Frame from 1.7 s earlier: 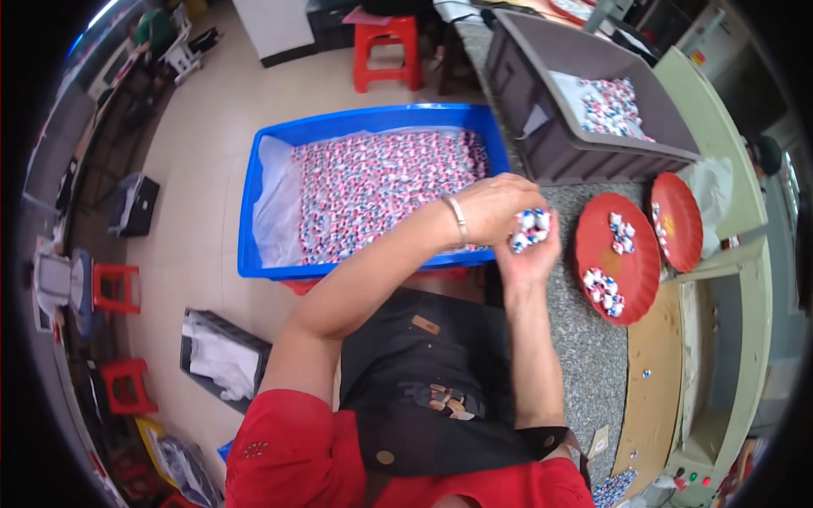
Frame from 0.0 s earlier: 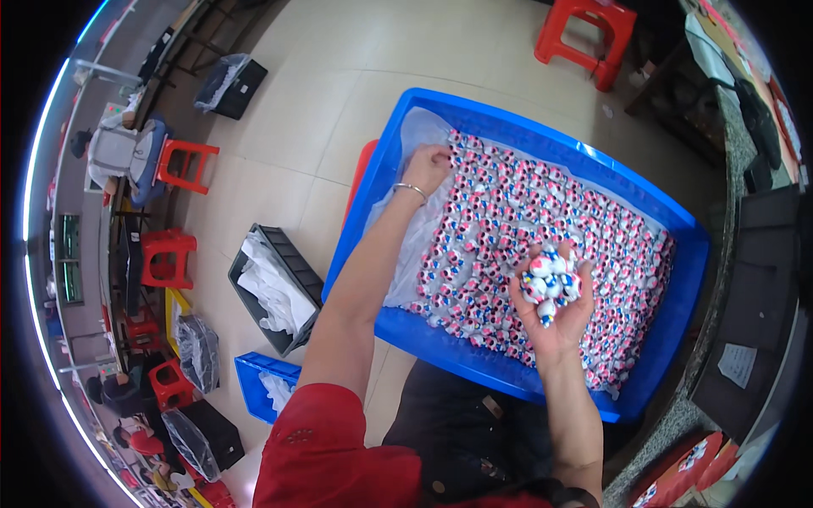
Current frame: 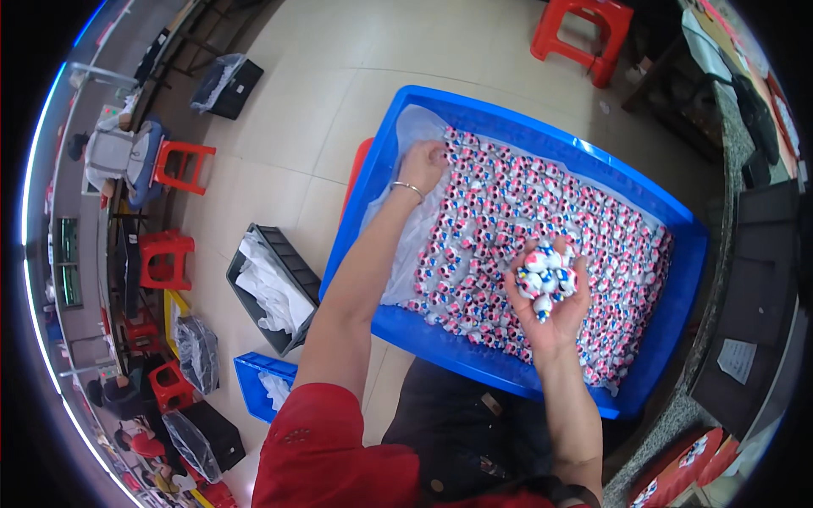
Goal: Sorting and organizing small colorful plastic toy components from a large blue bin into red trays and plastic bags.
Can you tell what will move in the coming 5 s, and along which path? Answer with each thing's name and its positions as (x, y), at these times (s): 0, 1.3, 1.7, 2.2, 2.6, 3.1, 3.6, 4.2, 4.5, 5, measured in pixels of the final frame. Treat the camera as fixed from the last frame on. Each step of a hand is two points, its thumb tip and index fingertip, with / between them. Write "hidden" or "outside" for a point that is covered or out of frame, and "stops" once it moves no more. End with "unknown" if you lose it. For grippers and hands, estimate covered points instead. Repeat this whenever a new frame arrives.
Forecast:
handful of small white, pink and blue toy figures: (546, 277) (530, 281) (509, 290) (512, 304) (518, 306) (511, 300) (508, 296) (514, 303) (512, 299) (510, 312)
left hand: (444, 160)/(441, 149) (441, 181)/(445, 165) (507, 267)/(529, 261) (453, 218)/(460, 203) (437, 187)/(435, 179) (442, 179)/(433, 175) (492, 309)/(495, 289) (439, 199)/(424, 191) (451, 218)/(442, 201) (507, 311)/(514, 299)
right hand: (584, 258)/(563, 238) (562, 263)/(541, 248) (542, 263)/(510, 255) (541, 280)/(517, 266) (547, 284)/(523, 269) (541, 276)/(516, 263) (530, 275)/(506, 257) (543, 281)/(520, 269) (541, 277)/(517, 263) (529, 288)/(504, 275)

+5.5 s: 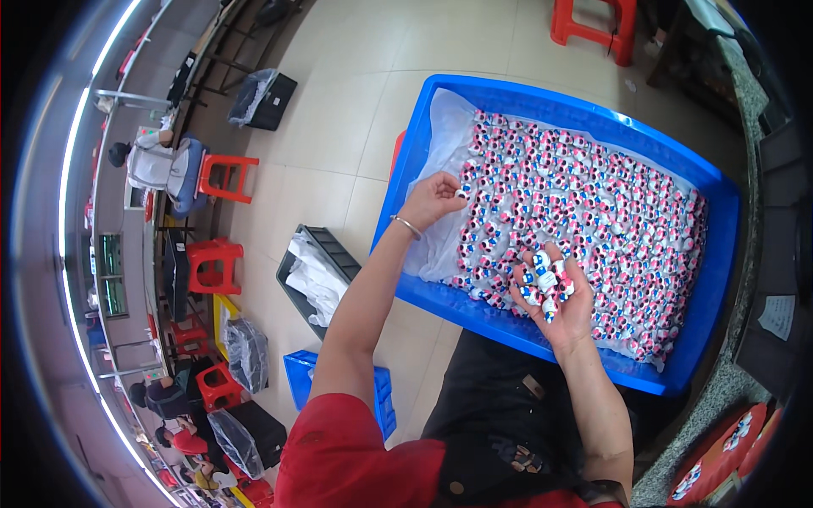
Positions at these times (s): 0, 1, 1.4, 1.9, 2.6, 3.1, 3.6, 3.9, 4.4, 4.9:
handful of small white, pink and blue toy figures: (546, 281) (534, 285) (531, 285) (541, 293) (535, 287) (535, 295) (531, 291) (533, 290) (551, 279) (568, 282)
left hand: (461, 199)/(460, 188) (525, 272)/(526, 257) (512, 260)/(514, 242) (457, 215)/(461, 197) (527, 285)/(533, 267) (453, 228)/(451, 211) (478, 245)/(479, 226) (512, 317)/(519, 294) (533, 294)/(529, 272) (505, 273)/(494, 251)
right hand: (571, 257)/(547, 245) (559, 257)/(528, 243) (557, 258)/(528, 244) (568, 264)/(539, 251) (559, 260)/(526, 254) (562, 264)/(534, 254) (562, 260)/(531, 246) (564, 261)/(531, 245) (583, 258)/(557, 241) (594, 257)/(573, 244)

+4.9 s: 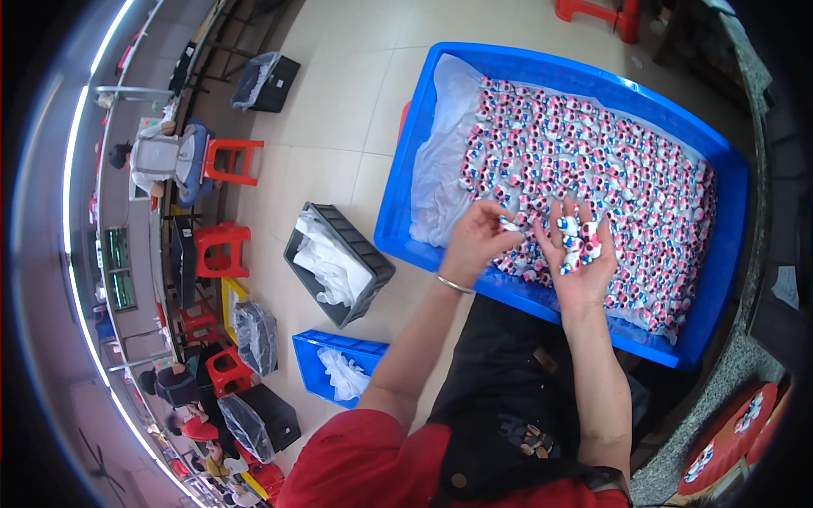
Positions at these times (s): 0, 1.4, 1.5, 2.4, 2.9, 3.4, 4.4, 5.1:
handful of small white, pink and blue toy figures: (579, 244) (554, 267) (560, 269) (557, 264) (568, 264) (552, 260) (566, 264) (554, 253)
left hand: (514, 235)/(503, 213) (480, 233)/(488, 212) (454, 220)/(461, 201) (544, 298)/(547, 274) (445, 231)/(446, 220) (486, 258)/(483, 236) (446, 241)/(440, 236) (455, 247)/(454, 235)
right hand: (604, 218)/(582, 205) (575, 235)/(547, 226) (579, 236)/(551, 225) (580, 236)/(549, 221) (587, 239)/(563, 229) (575, 235)/(544, 227) (581, 239)/(558, 240) (567, 230)/(538, 229)

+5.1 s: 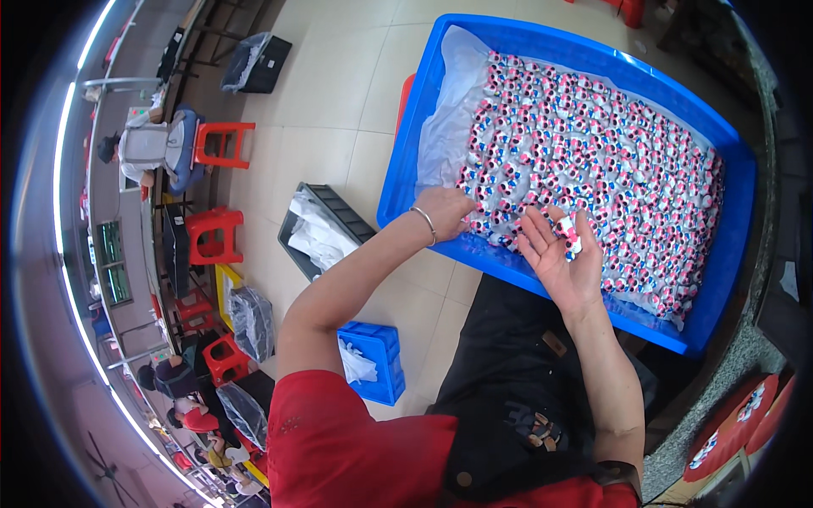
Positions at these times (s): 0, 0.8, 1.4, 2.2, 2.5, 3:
handful of small white, pink and blue toy figures: (570, 235) (546, 233) (542, 223) (557, 223) (564, 189) hidden
left hand: (463, 226)/(462, 214) (530, 224)/(547, 209) (535, 175)/(548, 153) (483, 69)/(479, 57) (508, 79)/(503, 60) (497, 97)/(497, 87)
right hand: (584, 212)/(555, 209) (562, 209)/(526, 202) (561, 196)/(523, 194) (585, 201)/(553, 196) (600, 179)/(563, 162) (607, 196)/(565, 181)

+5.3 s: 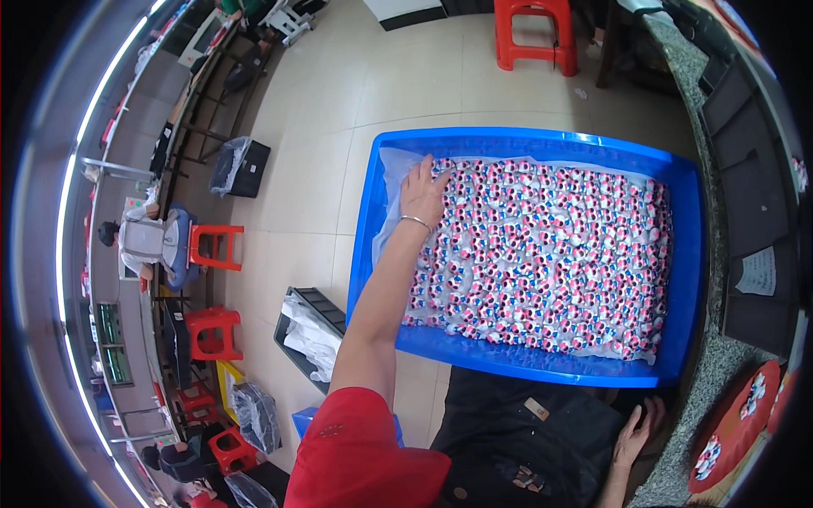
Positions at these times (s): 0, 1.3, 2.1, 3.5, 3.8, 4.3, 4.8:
left hand: (434, 192)/(451, 171) (470, 194)/(492, 173) (516, 191)/(541, 175) (569, 194)/(593, 184) (579, 195)/(604, 185) (596, 203)/(620, 193) (623, 212)/(643, 206)

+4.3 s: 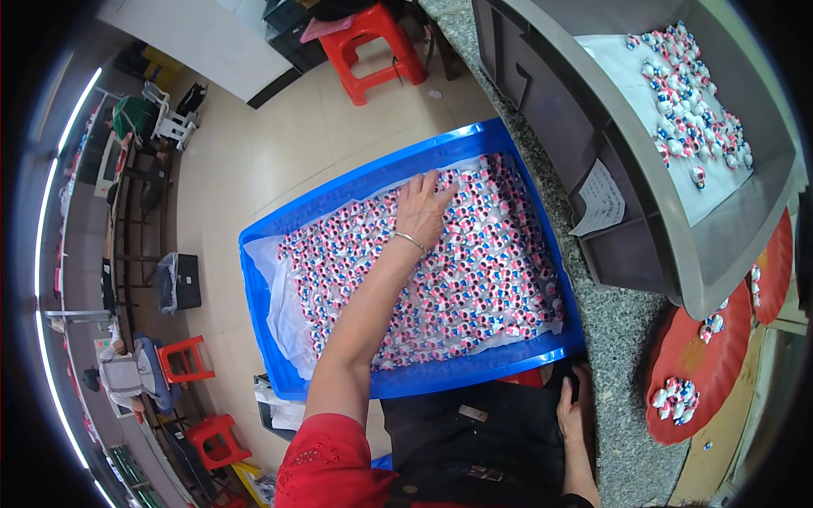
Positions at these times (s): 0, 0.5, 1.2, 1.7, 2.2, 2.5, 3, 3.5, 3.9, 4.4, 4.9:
small bunch of white, pink and blue toy figures: (713, 324) (713, 324) (713, 324) (715, 324) (705, 302) (707, 302) (744, 287) (499, 345) (383, 355) (367, 324) (310, 316)
larger bunch of white, pink and blue toy figures: (676, 400) (676, 400) (676, 400) (676, 400) (667, 393) (667, 377) (717, 345) (510, 414) (455, 384) (401, 350) (363, 323)
left hand: (435, 206)/(456, 184) (465, 201)/(486, 184) (488, 246)/(502, 232) (685, 349)/(715, 324) (693, 322)/(707, 304) (703, 317)/(709, 297) (748, 310)/(736, 300) (513, 372)/(499, 339) (396, 362)/(381, 343) (388, 341)/(374, 314) (302, 301)/(305, 286)
right hand: (566, 382)/(575, 370) (565, 382)/(574, 370) (534, 431)/(542, 414) (670, 407)/(712, 357) (649, 392)/(663, 358) (655, 374)/(660, 360) (714, 327)/(715, 303) (519, 345)/(492, 332) (413, 319)/(389, 315) (396, 291)/(376, 297) (393, 288)/(368, 294)

